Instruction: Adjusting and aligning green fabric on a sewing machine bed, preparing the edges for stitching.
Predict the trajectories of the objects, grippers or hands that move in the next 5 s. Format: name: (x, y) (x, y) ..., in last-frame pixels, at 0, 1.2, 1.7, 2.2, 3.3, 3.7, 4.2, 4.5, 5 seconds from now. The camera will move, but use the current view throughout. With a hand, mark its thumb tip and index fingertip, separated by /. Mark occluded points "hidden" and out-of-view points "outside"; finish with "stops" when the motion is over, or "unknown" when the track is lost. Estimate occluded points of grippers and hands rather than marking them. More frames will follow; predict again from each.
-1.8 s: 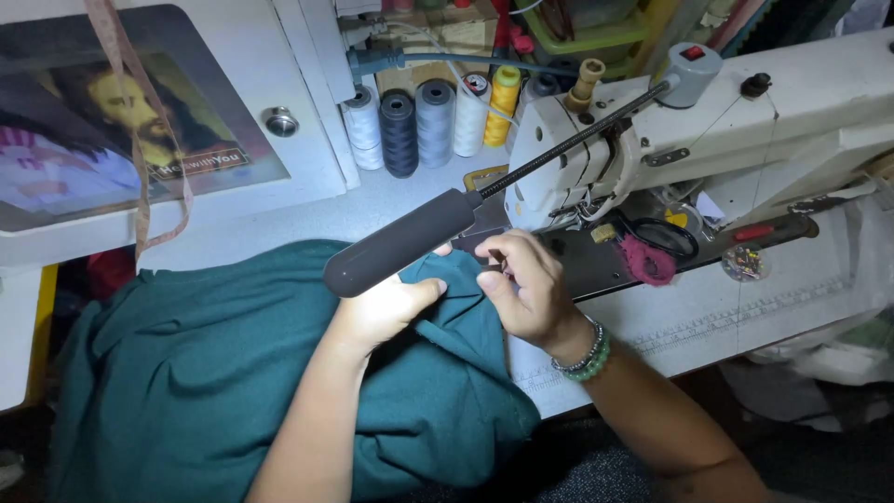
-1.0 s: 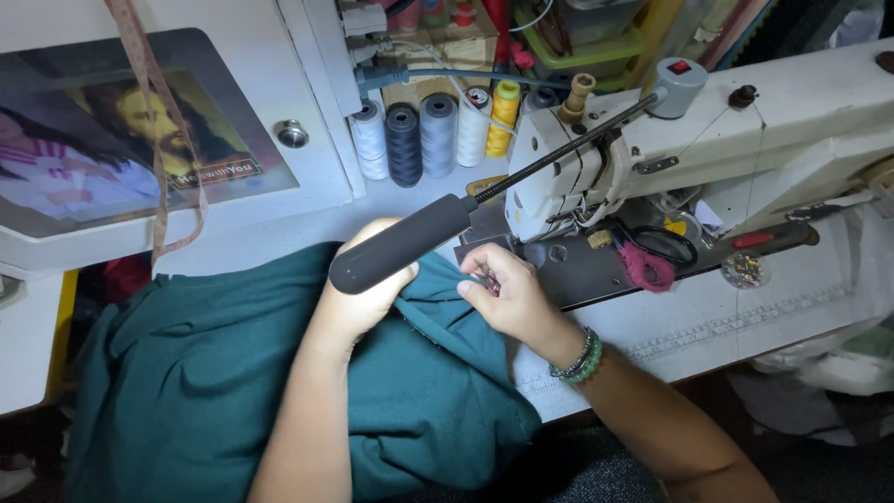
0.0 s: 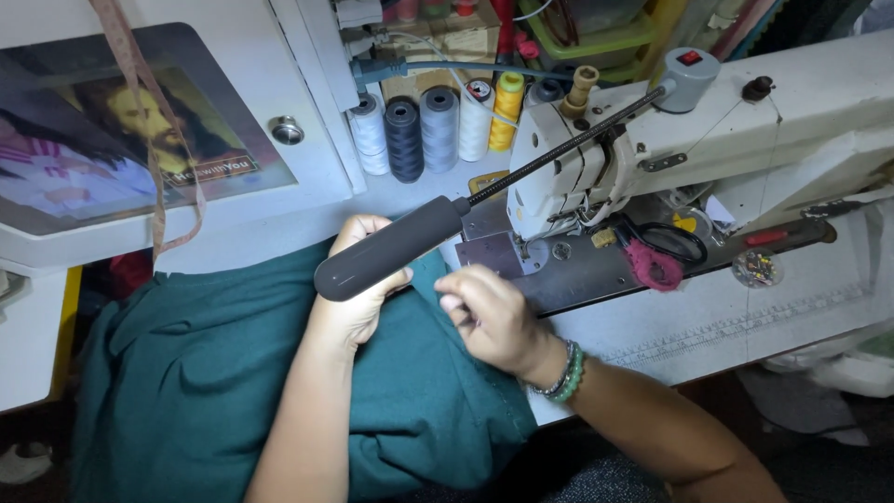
red thread snips: hidden hidden hidden hidden (509, 323) (473, 351) (499, 340) (456, 327) (473, 316)
left hand: (410, 271)/(393, 236) (431, 293)/(419, 278) (436, 296)/(421, 282) (440, 297)/(422, 278) (408, 300)/(392, 255) (418, 280)/(411, 235) (418, 263)/(417, 236) (413, 259)/(419, 233) (417, 264)/(415, 240)
right hand: (446, 295)/(431, 286) (444, 268)/(440, 268) (455, 259)/(449, 264) (451, 258)/(449, 262) (486, 324)/(493, 327) (465, 350)/(462, 347) (486, 335)/(486, 339) (465, 327)/(456, 321) (475, 321)/(467, 316)

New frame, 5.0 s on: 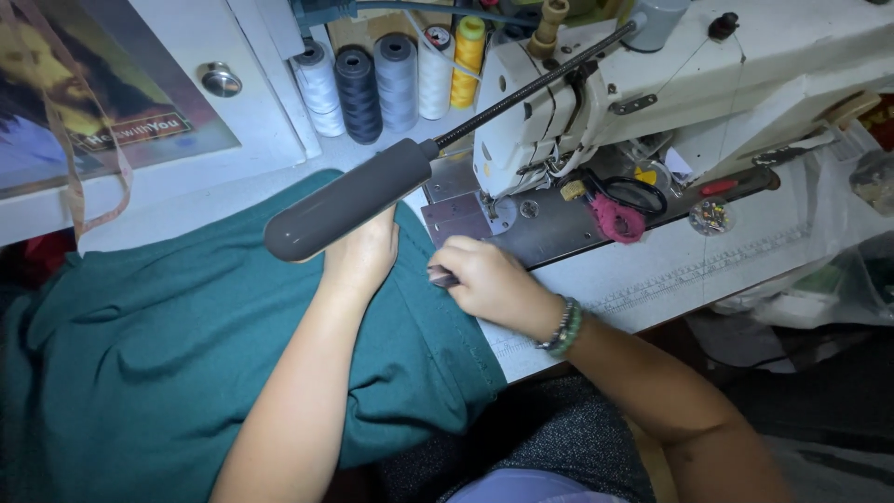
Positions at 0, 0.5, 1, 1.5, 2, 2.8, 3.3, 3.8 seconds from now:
red thread snips: (443, 278) (469, 261) (443, 251) (433, 266) (473, 252) (447, 242) (429, 244) hidden
left hand: (381, 229)/(378, 203) (387, 221)/(375, 197) (392, 278)/(400, 258) (401, 282)/(396, 257) (416, 279)/(403, 223) (429, 272)/(394, 208) (432, 271)/(397, 216) (430, 271)/(398, 223)
right hand: (444, 282)/(437, 278) (452, 258)/(452, 261) (428, 258)/(431, 260) (440, 262)/(429, 265) (445, 254)/(448, 256) (434, 242)/(439, 244) (438, 240)/(427, 238) (400, 218)/(402, 217)

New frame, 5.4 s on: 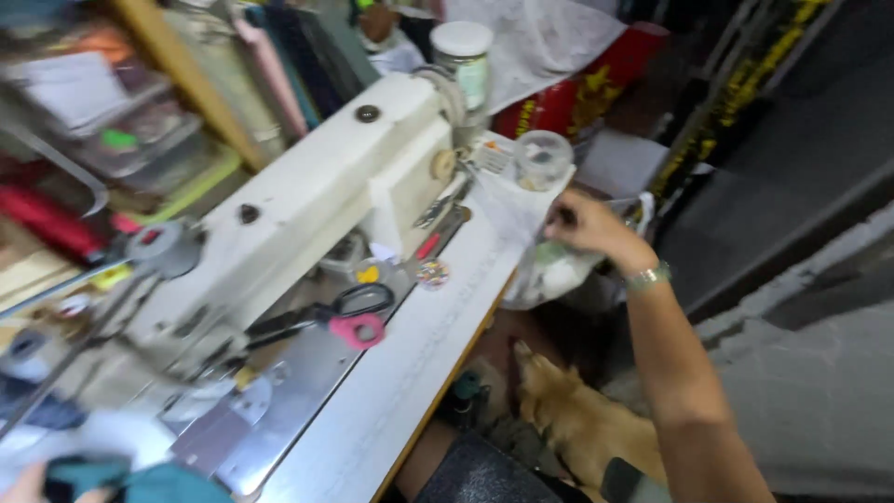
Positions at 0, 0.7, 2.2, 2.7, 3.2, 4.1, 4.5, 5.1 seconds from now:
dark green fabric garment: (140, 483) outside hidden outside outside outside outside outside
red thread snips: (564, 217) (346, 382) stops
left hand: (113, 495)/(100, 479) outside unknown
right hand: (547, 234)/(551, 218) (308, 470)/(272, 448) unknown

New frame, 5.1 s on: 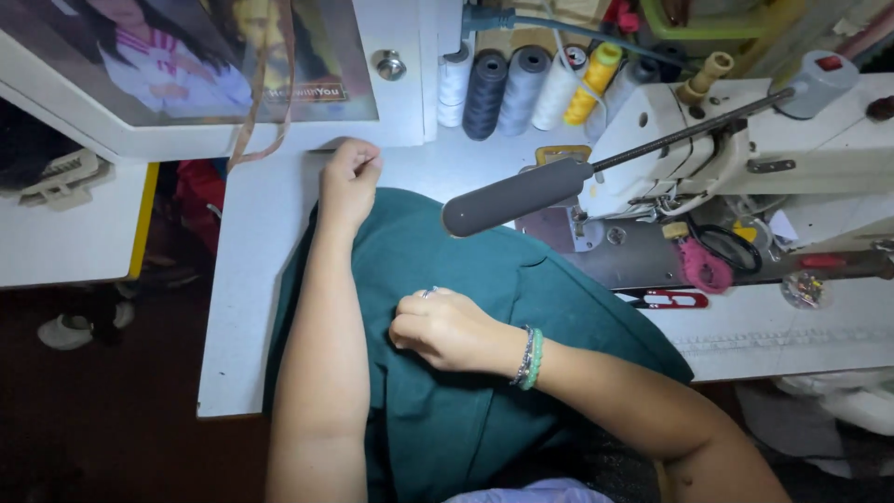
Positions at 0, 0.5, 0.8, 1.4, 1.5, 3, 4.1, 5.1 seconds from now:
dark green fabric garment: (447, 370) (447, 370) (447, 370) (447, 370) (447, 370) (491, 348) (484, 346) (479, 354)
left hand: (377, 162)/(379, 154) (378, 164)/(379, 158) (464, 195)/(463, 187) (485, 247)/(491, 227) (481, 251)/(498, 230) (526, 294)/(526, 290) (537, 288)/(542, 280) (538, 289)/(544, 278)
right hand: (390, 346)/(402, 340) (496, 316)/(497, 328) outside outside outside (721, 293)/(708, 284) (598, 240)/(607, 241) (612, 254)/(616, 256)

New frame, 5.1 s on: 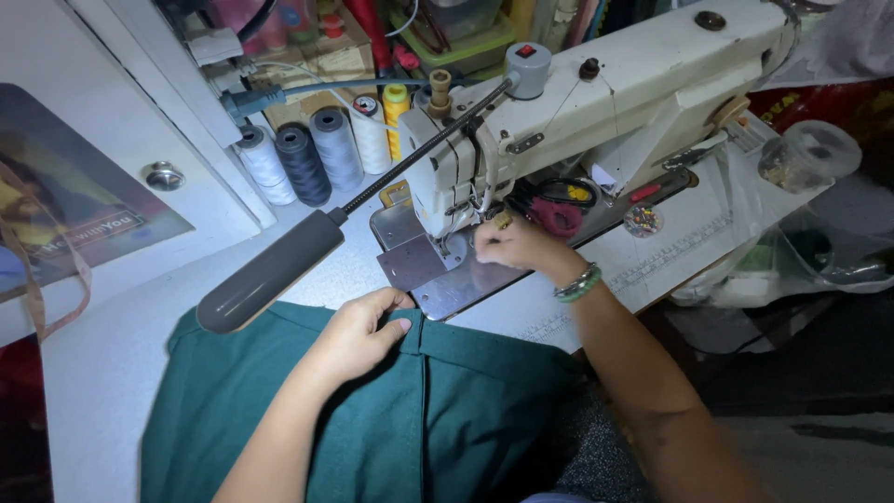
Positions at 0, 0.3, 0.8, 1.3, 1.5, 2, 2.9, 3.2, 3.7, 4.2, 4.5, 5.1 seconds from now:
dark green fabric garment: (370, 412) (370, 406) (370, 407) (372, 384) (372, 384) (355, 411) (365, 396) (360, 388) (365, 389) stops
left hand: (406, 322)/(412, 308) (407, 317)/(412, 303) (400, 298)/(400, 294) (350, 281)/(337, 287) (362, 277)/(355, 268) (391, 378)/(378, 306) (381, 295)/(387, 285) (372, 294)/(382, 307) (406, 293)/(389, 299) (422, 300)/(420, 289) (418, 304)/(419, 297) (417, 306)/(417, 295)
right hand: (477, 257)/(481, 258) (510, 226)/(519, 226) (452, 299)/(440, 288) (429, 270)/(423, 276) (429, 270)/(427, 272) (432, 281)/(443, 279) (542, 299)/(538, 286) (534, 295)/(521, 276) (511, 296)/(503, 275) (513, 301)/(508, 291) (520, 303)/(509, 297) (521, 299)/(509, 309)

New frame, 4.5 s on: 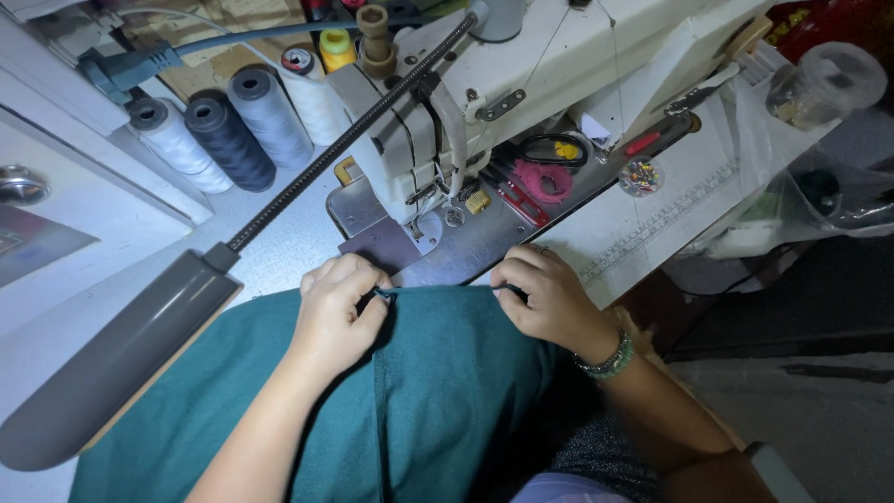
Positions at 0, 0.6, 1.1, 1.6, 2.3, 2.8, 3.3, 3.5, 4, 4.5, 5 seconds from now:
dark green fabric garment: (342, 398) (341, 399) (340, 394) (335, 397) (333, 413) (313, 451) (334, 424) (334, 428) (326, 440) (333, 422) (326, 426)
pink measuring tape: outside outside outside outside outside outside outside outside (140, 433) (439, 275) (335, 252)
left hand: (386, 300)/(386, 293) (384, 304)/(384, 292) (369, 282)/(376, 274) (375, 283)/(371, 278) (374, 290)/(375, 296) (345, 300)/(341, 290) (284, 345)/(275, 329) (282, 345)/(273, 326) (379, 310)/(373, 287) stops
right hand: (502, 288)/(490, 283) (503, 286)/(491, 298) (500, 283)/(489, 279) (499, 278)/(492, 269) (497, 273)/(495, 264) (219, 342)/(202, 338) outside outside (275, 344)/(287, 332) (506, 258)/(499, 260) (299, 320)/(291, 309)

